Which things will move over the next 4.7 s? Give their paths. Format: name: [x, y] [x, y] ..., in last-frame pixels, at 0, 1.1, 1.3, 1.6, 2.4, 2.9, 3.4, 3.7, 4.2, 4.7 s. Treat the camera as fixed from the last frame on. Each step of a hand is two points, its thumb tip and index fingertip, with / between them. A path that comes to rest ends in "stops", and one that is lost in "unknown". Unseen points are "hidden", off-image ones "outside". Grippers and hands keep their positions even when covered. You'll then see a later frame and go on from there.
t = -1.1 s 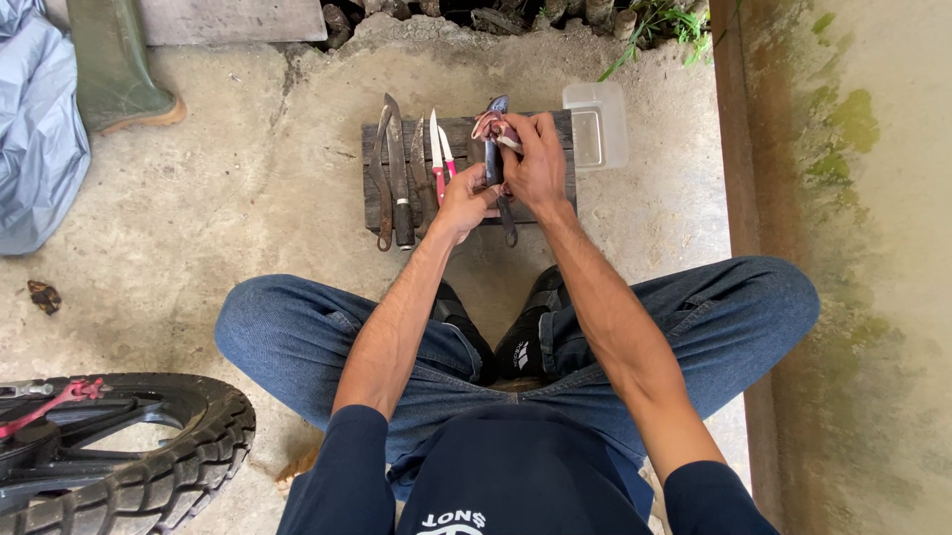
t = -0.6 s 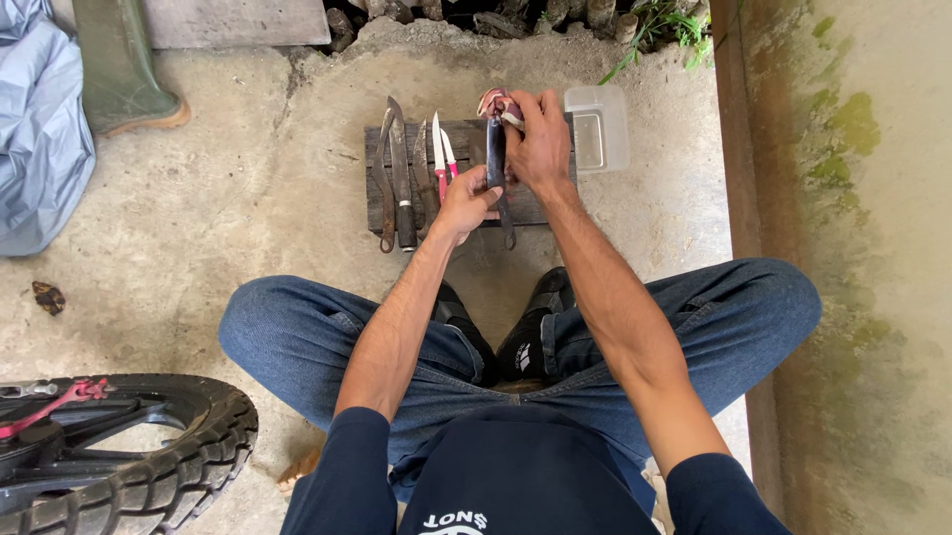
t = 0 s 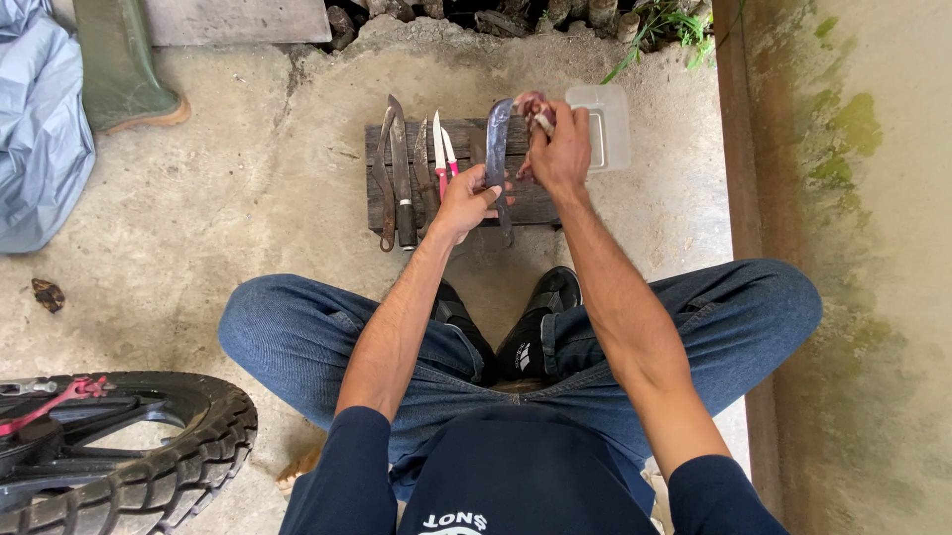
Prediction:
dark broad-bladed metal knife: [495, 168] [477, 144] [477, 144] [475, 145] [475, 152] [482, 160] [481, 160] [482, 165] [478, 167] [486, 175]
red and cream patterned rag: [535, 119] [533, 184] [533, 184] [533, 184] [533, 184] [533, 184] [524, 185] [527, 194] [521, 177] [493, 170]
left hand: [499, 189]/[505, 181] [487, 166]/[490, 147] [487, 167]/[486, 147] [473, 147]/[458, 133] [482, 152]/[476, 131] [485, 158]/[478, 137] [480, 158]/[476, 139] [480, 161]/[477, 143] [477, 161]/[475, 141] [493, 168]/[497, 149]
right hand: [538, 125]/[547, 105] [498, 199]/[491, 188] [497, 200]/[492, 190] [497, 200]/[493, 191] [482, 207]/[485, 198] [484, 209]/[481, 199] [517, 196]/[520, 170] [529, 206]/[528, 179] [532, 175]/[538, 155] [498, 163]/[491, 150]

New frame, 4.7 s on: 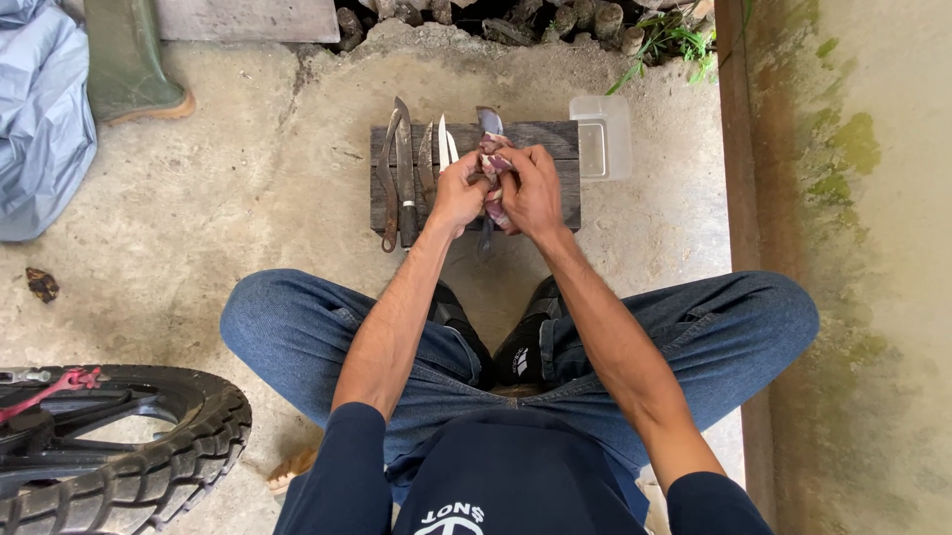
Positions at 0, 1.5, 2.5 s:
red and cream patterned rag: [498, 175] [543, 152] [554, 158]
left hand: [498, 173]/[502, 155] [493, 177]/[492, 160] [511, 199]/[503, 153]
right hand: [503, 169]/[497, 155] [532, 168]/[542, 151] [538, 200]/[533, 194]

